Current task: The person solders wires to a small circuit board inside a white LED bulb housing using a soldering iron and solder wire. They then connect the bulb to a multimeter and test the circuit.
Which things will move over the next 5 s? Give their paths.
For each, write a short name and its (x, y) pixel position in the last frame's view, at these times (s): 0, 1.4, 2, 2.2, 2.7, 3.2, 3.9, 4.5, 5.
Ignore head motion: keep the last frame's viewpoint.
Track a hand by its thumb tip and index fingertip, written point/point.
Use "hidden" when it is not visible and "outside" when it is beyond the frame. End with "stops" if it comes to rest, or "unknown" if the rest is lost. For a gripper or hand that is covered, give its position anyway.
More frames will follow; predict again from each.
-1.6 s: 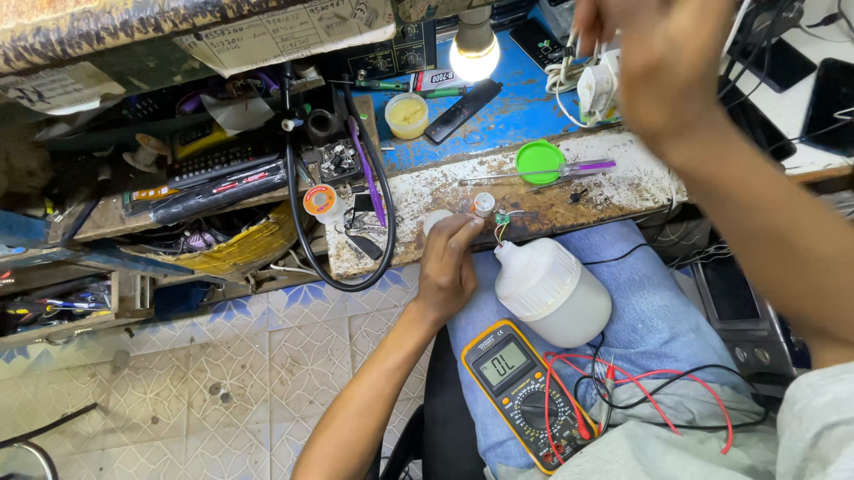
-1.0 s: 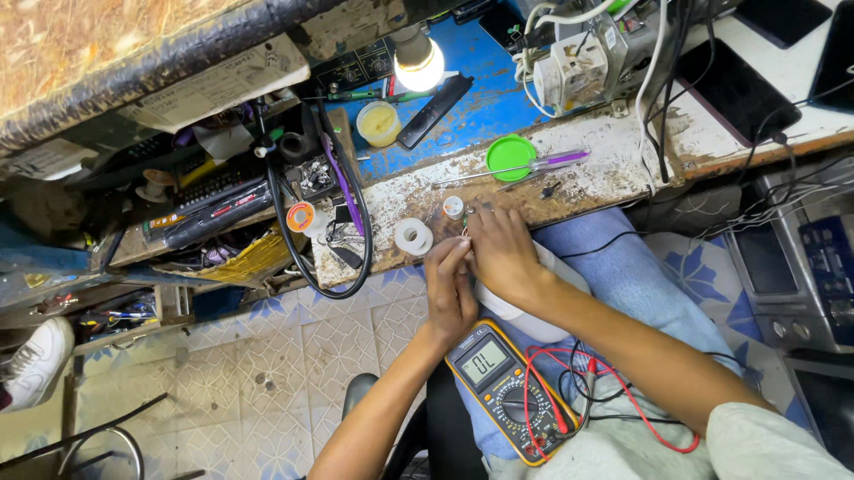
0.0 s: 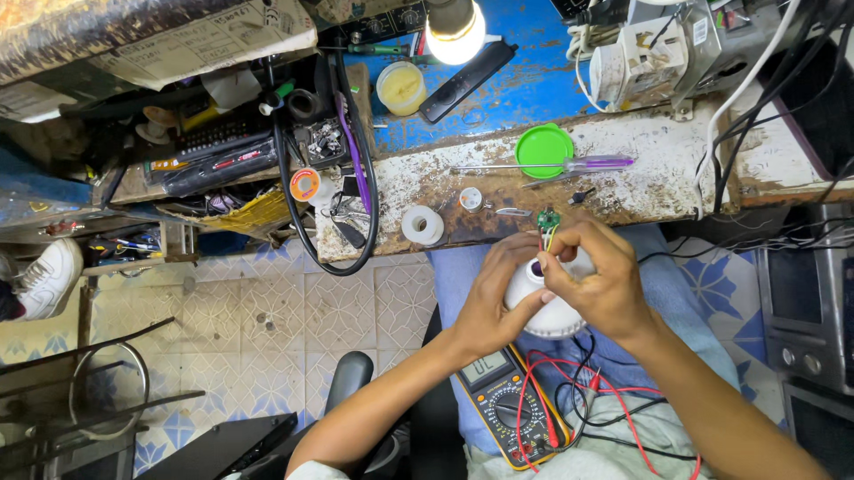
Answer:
white LED bulb: (550, 299) (522, 295) (519, 297) (523, 291) stops
small white bulb cap with orange button: (470, 199) (470, 199) (470, 199) (470, 199) (470, 199) (470, 199) (474, 220) (493, 243) (486, 243)
small round green circuit board: (548, 220) (505, 250) (500, 253) (529, 239) (536, 233) (522, 238) (521, 240) (529, 238) (522, 242)
left hand: (554, 294)/(547, 255) (499, 257)/(496, 243) (467, 229)/(465, 212) (479, 246)/(486, 228) (489, 246)/(493, 227) (484, 222)/(471, 184) (488, 227)/(481, 219) (506, 254)/(496, 241) (494, 248)/(480, 211)
right hand: (539, 253)/(551, 256) (520, 258)/(513, 244) (510, 255)/(507, 243) (526, 250)/(520, 247) (532, 242)/(524, 246) (524, 249)/(518, 245) (524, 249)/(517, 246) (527, 251)/(526, 236) (522, 258)/(521, 236)

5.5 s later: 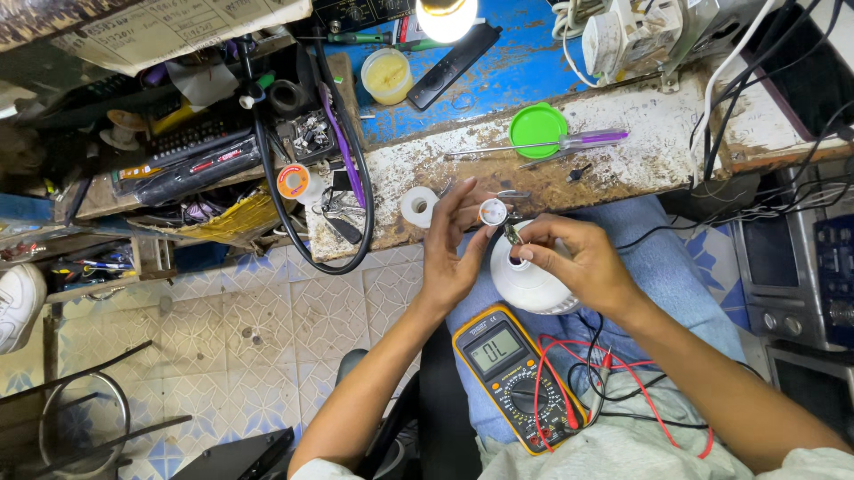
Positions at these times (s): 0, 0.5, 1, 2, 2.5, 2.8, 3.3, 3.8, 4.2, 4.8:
small white bulb cap with orange button: (492, 212) (497, 214) (501, 224) (511, 233) (508, 235) stops
small round green circuit board: (512, 233) (539, 232) (522, 225) (522, 232) stops
left hand: (490, 226)/(468, 178) (496, 227)/(477, 176) (499, 232)/(486, 189) (508, 245)/(500, 209) (507, 245)/(494, 209) (509, 248)/(498, 213) (508, 248)/(493, 211) stops
right hand: (519, 249)/(513, 244) (542, 244)/(538, 245) (538, 236)/(533, 230) (536, 236)/(536, 229) (534, 234)/(536, 227) (536, 235)/(538, 228) (534, 238)/(538, 230) (535, 231)/(536, 226) (536, 234)/(538, 228) (533, 239)/(532, 231)

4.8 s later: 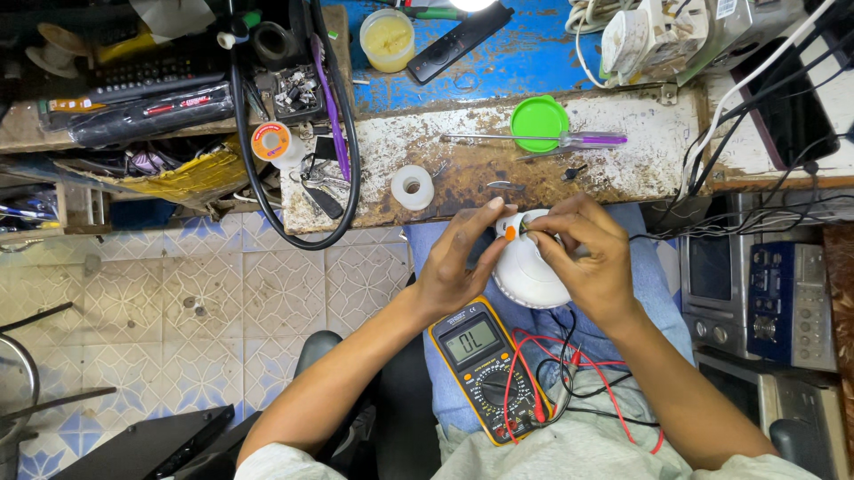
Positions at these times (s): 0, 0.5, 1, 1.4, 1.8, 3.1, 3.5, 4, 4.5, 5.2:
white LED bulb: (531, 269) (530, 268) (526, 268) (526, 269) (524, 269) (507, 278) stops
small white bulb cap with orange button: (514, 228) (513, 229) (510, 227) (508, 226) (504, 225) (485, 227) (481, 225) (476, 229) stops
small round green circuit board: (524, 228) (524, 226) (522, 226) (516, 225) (512, 225) (494, 235) (492, 230) hidden hidden hidden
left hand: (506, 239)/(498, 197) (505, 240)/(504, 201) (501, 239)/(495, 196) (500, 237)/(490, 193) (500, 236)/(490, 191) (484, 236)/(479, 184) (482, 232)/(474, 185) (480, 233)/(470, 187) (474, 231)/(463, 185) (473, 230)/(459, 185)
right hand: (530, 233)/(530, 225) (534, 231)/(530, 223) (532, 226)/(530, 223) (526, 228)/(524, 224) (524, 231)/(520, 223) (508, 243)/(510, 237) (505, 239)/(503, 230) (490, 233)/(506, 235) (491, 231)/(501, 234) (490, 248)/(493, 243)

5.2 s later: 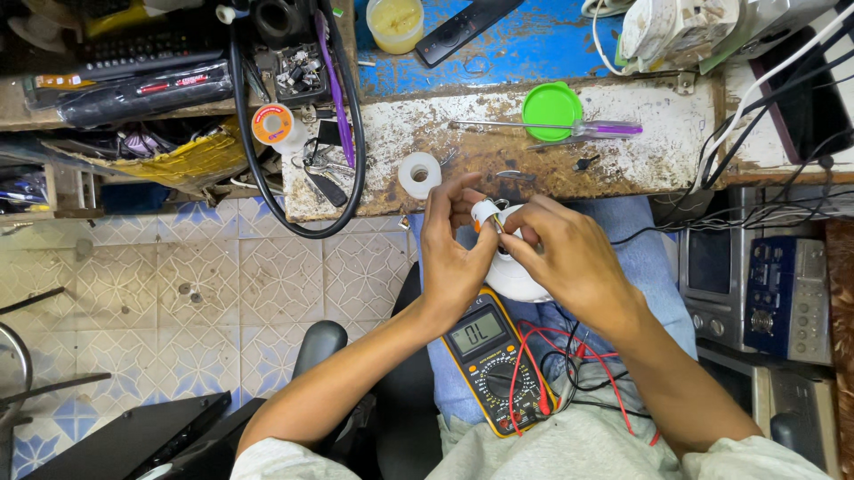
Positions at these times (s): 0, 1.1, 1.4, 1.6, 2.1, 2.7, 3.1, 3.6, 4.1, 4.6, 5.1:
left hand: (486, 220)/(473, 172) (489, 218)/(474, 171) (491, 218)/(475, 171) (491, 220)/(475, 171) (496, 218)/(481, 174) (503, 224)/(503, 180) (489, 215)/(492, 177) (485, 217)/(478, 173) (485, 213)/(486, 185) (480, 213)/(478, 192) (481, 211)/(473, 199)
right hand: (503, 238)/(506, 233) (513, 218)/(509, 225) (516, 218)/(511, 224) (517, 219)/(512, 223) (509, 216)/(511, 218) (517, 215)/(514, 217) (513, 214)/(512, 216) (505, 217)/(508, 219) (500, 220)/(505, 222) (494, 224)/(501, 222) (498, 224)/(496, 228)

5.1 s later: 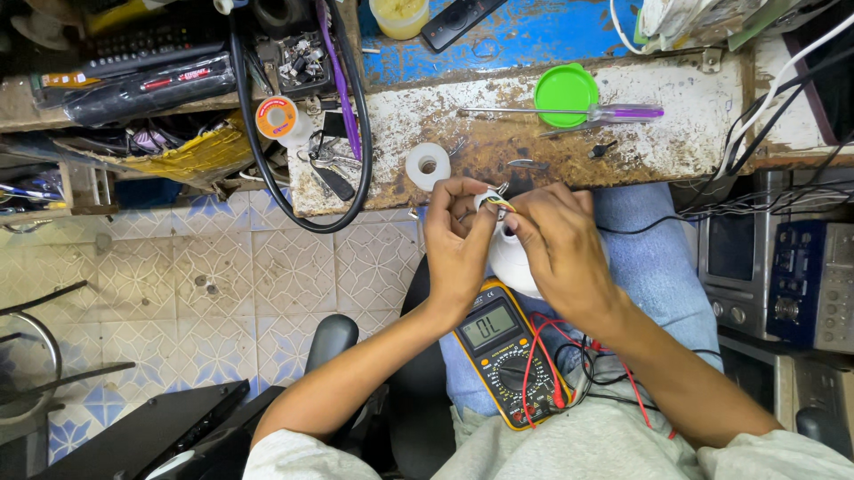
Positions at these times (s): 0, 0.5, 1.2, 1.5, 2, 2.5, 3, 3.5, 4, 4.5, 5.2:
white LED bulb: (518, 263) (572, 285) (551, 276) (557, 275) (562, 275) stops
small white bulb cap with orange button: (488, 201) (507, 219) (488, 205) (490, 201) (495, 201) (494, 201) (497, 195) stops
left hand: (490, 203)/(482, 190) (507, 221)/(511, 206) (495, 208)/(498, 180) (492, 204)/(498, 168) (495, 215)/(500, 171) (490, 217)/(493, 173) (492, 216)/(492, 178) (495, 215)/(491, 177) (497, 211)/(498, 169) stops
right hand: (508, 217)/(506, 221) (528, 224)/(533, 236) (516, 208)/(513, 194) (514, 203)/(512, 199) (515, 198)/(515, 198) (515, 198)/(517, 200) (513, 204)/(517, 205) (516, 201)/(520, 202) stops

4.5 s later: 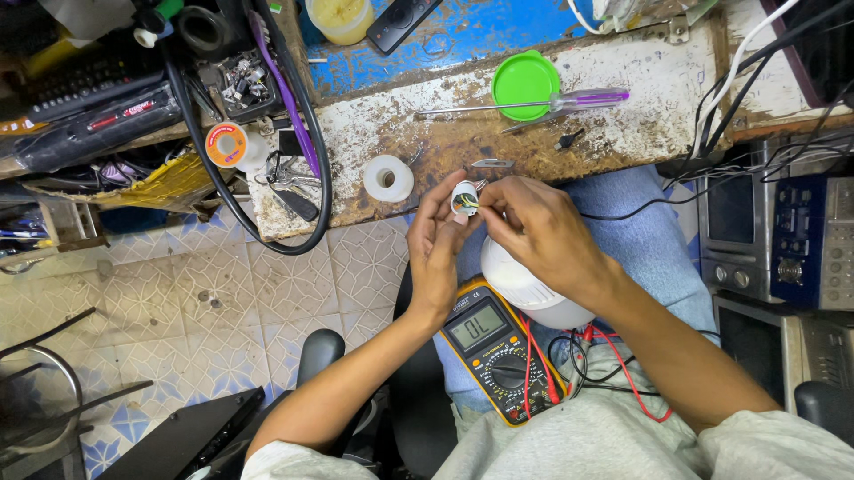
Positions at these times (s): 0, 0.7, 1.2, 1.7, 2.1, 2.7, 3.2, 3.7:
small white bulb cap with orange button: (464, 199) (464, 198) (460, 201) (458, 200) (457, 200) (455, 193) (471, 187) (477, 186)
left hand: (461, 217)/(459, 170) (461, 218)/(456, 173) (461, 212)/(453, 176) (460, 208)/(454, 177) (457, 209)/(453, 179) (459, 207)/(451, 174) (473, 204)/(460, 162) (477, 200)/(465, 165)
right hand: (483, 207)/(481, 203) (481, 206)/(480, 205) (476, 207)/(479, 210) (476, 210)/(480, 213) (476, 213)/(477, 214) (474, 208)/(467, 197) (492, 190)/(480, 181) (499, 186)/(492, 177)

